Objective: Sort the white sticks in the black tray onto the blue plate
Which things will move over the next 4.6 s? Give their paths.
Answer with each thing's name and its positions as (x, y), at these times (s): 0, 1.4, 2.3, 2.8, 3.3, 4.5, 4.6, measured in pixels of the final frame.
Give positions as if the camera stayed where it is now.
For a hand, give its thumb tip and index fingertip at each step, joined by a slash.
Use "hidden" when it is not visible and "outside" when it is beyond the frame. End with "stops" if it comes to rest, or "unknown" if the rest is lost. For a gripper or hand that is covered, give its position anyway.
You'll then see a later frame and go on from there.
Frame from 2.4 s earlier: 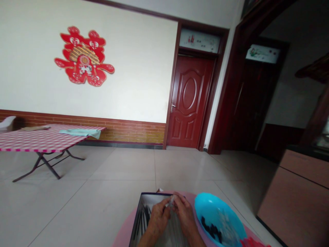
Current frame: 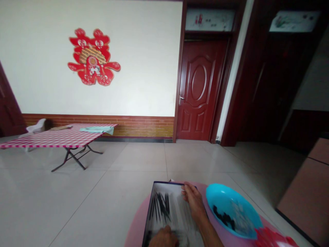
translucent white pen barrel: hidden (161, 183) (157, 180) (165, 182) (172, 187) (179, 190) (179, 190)
left hand: (174, 246)/outside (163, 184)/(167, 189) (159, 180)/(159, 176) (166, 183)/(167, 177) (172, 188)/(175, 185) (177, 191)/(180, 182) (177, 191)/(180, 182)
right hand: (185, 185)/(183, 183) (170, 197)/(169, 197) (173, 209)/(171, 211) (181, 184)/(181, 177) (196, 180)/(192, 180) (185, 183)/(181, 185) (185, 184)/(180, 185)

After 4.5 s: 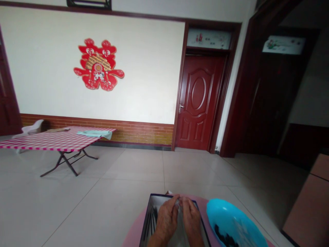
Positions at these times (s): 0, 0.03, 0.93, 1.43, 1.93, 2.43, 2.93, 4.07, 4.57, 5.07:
translucent white pen barrel: (177, 204) (178, 205) hidden hidden hidden hidden (177, 201) (176, 204) (168, 197) (169, 196)
left hand: (176, 206)/(179, 195) (176, 206)/(179, 196) (174, 204)/(178, 198) (173, 203)/(176, 198) (174, 205)/(176, 196) (174, 206)/(176, 199) (174, 204)/(177, 199) (173, 207)/(177, 204) (171, 202)/(173, 194) (171, 203)/(174, 196)
right hand: (185, 198)/(180, 199) (184, 198)/(179, 199) (249, 218)/(243, 218) (243, 220)/(239, 223) (243, 221)/(238, 223) (191, 193)/(189, 190) (182, 198)/(179, 201) (179, 201)/(177, 202) (190, 196)/(188, 195) (232, 222)/(231, 227)

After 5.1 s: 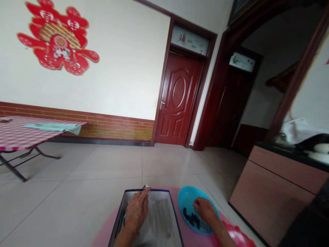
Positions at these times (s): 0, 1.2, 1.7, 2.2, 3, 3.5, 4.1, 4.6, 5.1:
translucent white pen barrel: (144, 190) hidden (150, 194) (151, 194) (151, 195) (152, 197) stops
left hand: (145, 196)/(150, 189) (147, 198)/(149, 189) (148, 197)/(151, 190) (147, 199)/(152, 192) (147, 198)/(152, 191) (147, 200)/(151, 195) (147, 200)/(152, 198) stops
right hand: (196, 203)/(195, 207) (161, 188)/(159, 184) (155, 189)/(152, 187) (153, 191)/(150, 190) (152, 193)/(149, 194) (154, 193)/(151, 196) (155, 194)/(153, 198) stops

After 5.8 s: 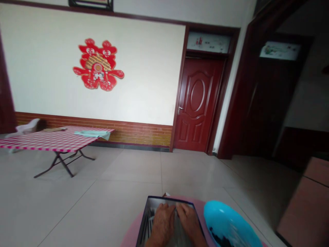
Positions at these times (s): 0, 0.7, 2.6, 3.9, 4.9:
translucent white pen barrel: (175, 209) (178, 210) (166, 197) (162, 199) (159, 198)
left hand: (171, 211)/(176, 210) (171, 212)/(175, 208) (172, 203)/(170, 203) (167, 197)/(164, 204) (166, 197)/(164, 206)
right hand: (178, 202)/(175, 211) (187, 200)/(182, 205) (233, 232)/(233, 234) (176, 212)/(171, 208) (176, 209)/(173, 207)

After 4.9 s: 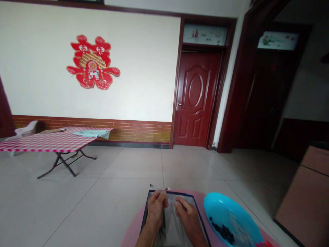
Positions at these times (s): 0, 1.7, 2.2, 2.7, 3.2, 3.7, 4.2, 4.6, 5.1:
translucent white pen barrel: (159, 191) (180, 200) (180, 203) (180, 201) (181, 198) hidden hidden hidden hidden
left hand: (167, 191)/(165, 199) (180, 202)/(184, 213) (181, 203)/(181, 217) (180, 202)/(178, 216) (180, 202)/(185, 207) outside outside (166, 201)/(169, 208) (160, 191)/(163, 195)

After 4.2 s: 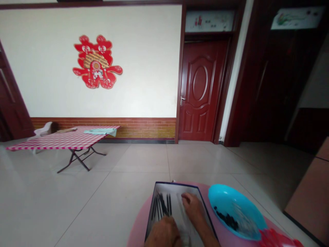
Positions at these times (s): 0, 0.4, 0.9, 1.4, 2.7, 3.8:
translucent white pen barrel: hidden hidden (164, 182) (158, 178) (182, 193) (178, 194)
thin black pen refill: hidden hidden hidden hidden (193, 185) (186, 189)
left hand: (180, 241)/(180, 243) (172, 192)/(175, 197) (166, 182)/(169, 186) (159, 180)/(159, 176) (181, 195)/(185, 190) (182, 192)/(186, 201)
right hand: (184, 198)/(181, 197) (182, 208)/(181, 207) (174, 199)/(173, 201) (175, 212)/(172, 210) (191, 186)/(189, 189) unknown

